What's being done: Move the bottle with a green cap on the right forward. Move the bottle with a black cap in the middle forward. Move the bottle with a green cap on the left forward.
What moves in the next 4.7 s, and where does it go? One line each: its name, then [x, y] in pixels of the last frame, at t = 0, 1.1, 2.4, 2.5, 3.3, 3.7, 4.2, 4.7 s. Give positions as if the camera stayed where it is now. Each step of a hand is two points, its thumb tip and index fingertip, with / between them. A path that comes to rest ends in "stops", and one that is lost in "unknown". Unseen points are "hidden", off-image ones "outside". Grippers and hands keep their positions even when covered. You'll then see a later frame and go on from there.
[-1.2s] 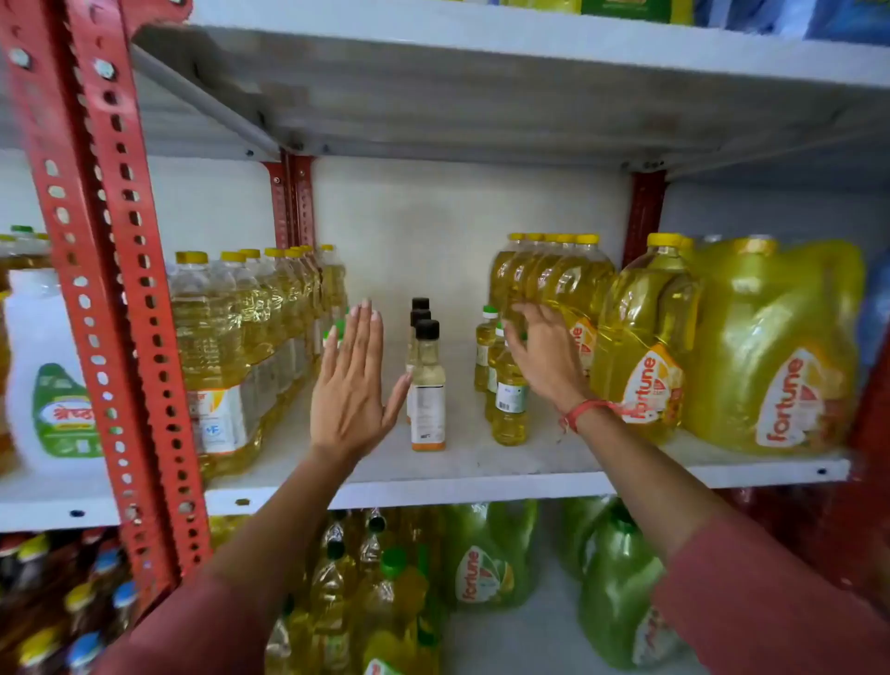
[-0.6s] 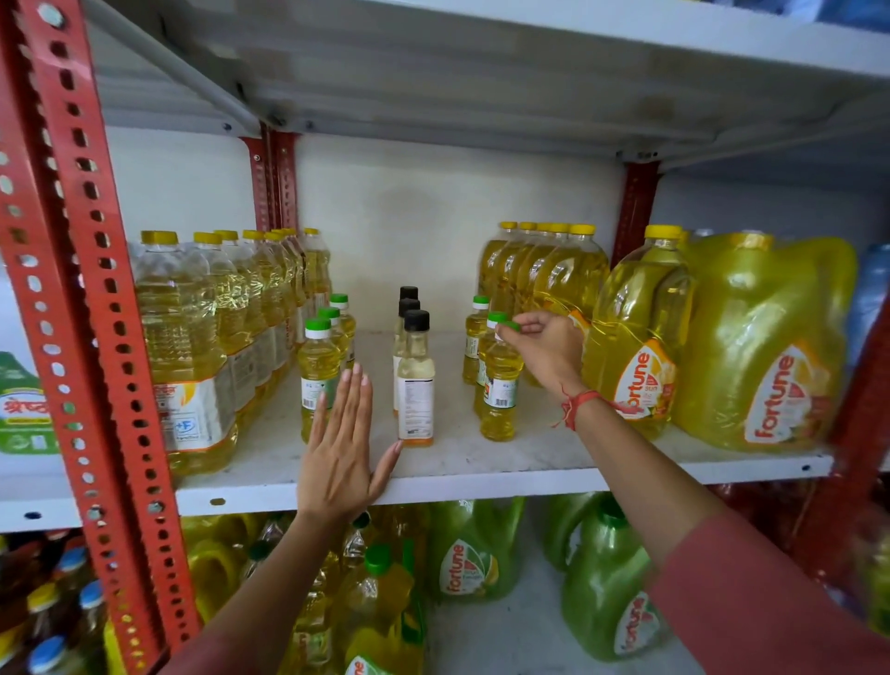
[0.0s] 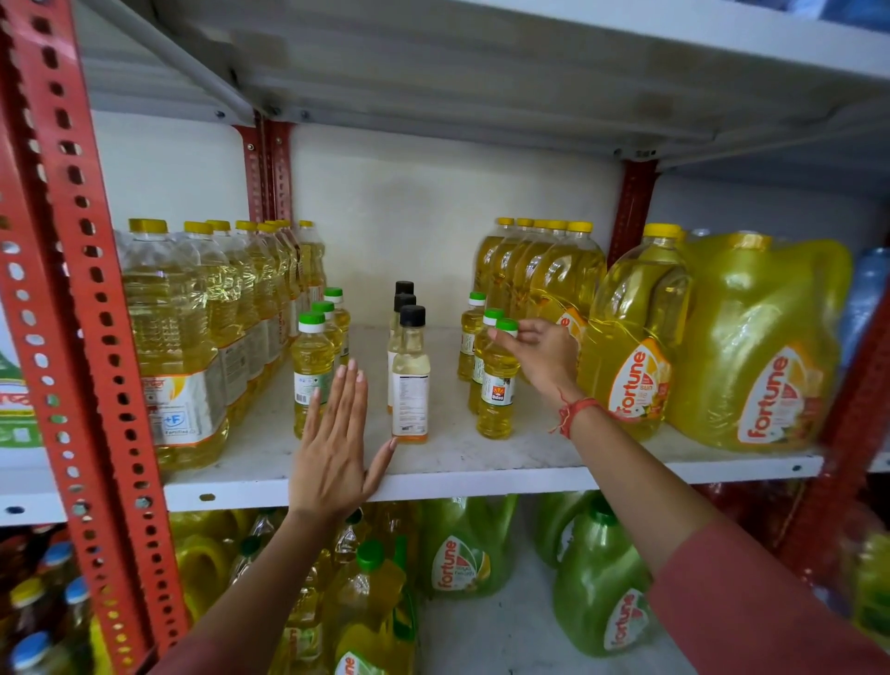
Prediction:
small oil bottle with green cap: [498, 381] [526, 403] [525, 394] stops
small bottle with black cap: [410, 377] [410, 377] [401, 376] [403, 376] [410, 397] stops
left hand: [393, 431]/[357, 372] [395, 427]/[356, 373] [369, 427]/[333, 367] [372, 430]/[334, 368] [397, 477]/[338, 373] [396, 478]/[340, 373] [294, 438]/[228, 361] [289, 440]/[227, 364]
right hand: [491, 328]/[507, 324] [523, 350]/[527, 334] [392, 324]/[410, 317] [395, 326]/[408, 317] [399, 344]/[416, 330] [398, 346]/[415, 330] [303, 302]/[319, 285] [287, 321]/[304, 317]

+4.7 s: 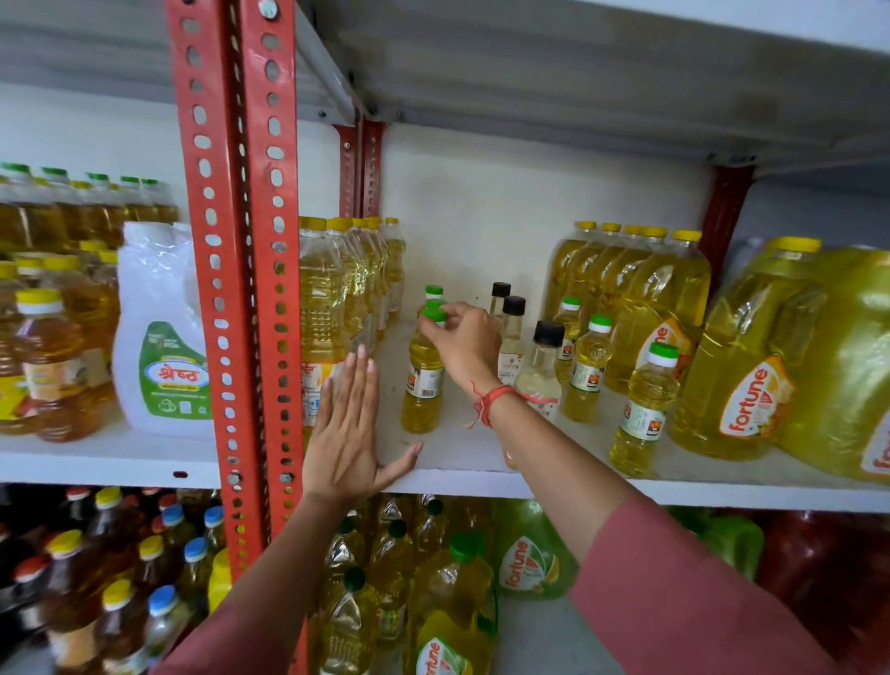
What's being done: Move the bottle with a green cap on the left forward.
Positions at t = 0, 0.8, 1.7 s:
small oil bottle with green cap: [424, 372] [430, 385] [434, 397]
left hand: [418, 431]/[365, 355] [436, 476]/[375, 362] [438, 475]/[379, 363]
right hand: [418, 317]/[430, 315] [422, 334]/[434, 320] [429, 344]/[435, 326]

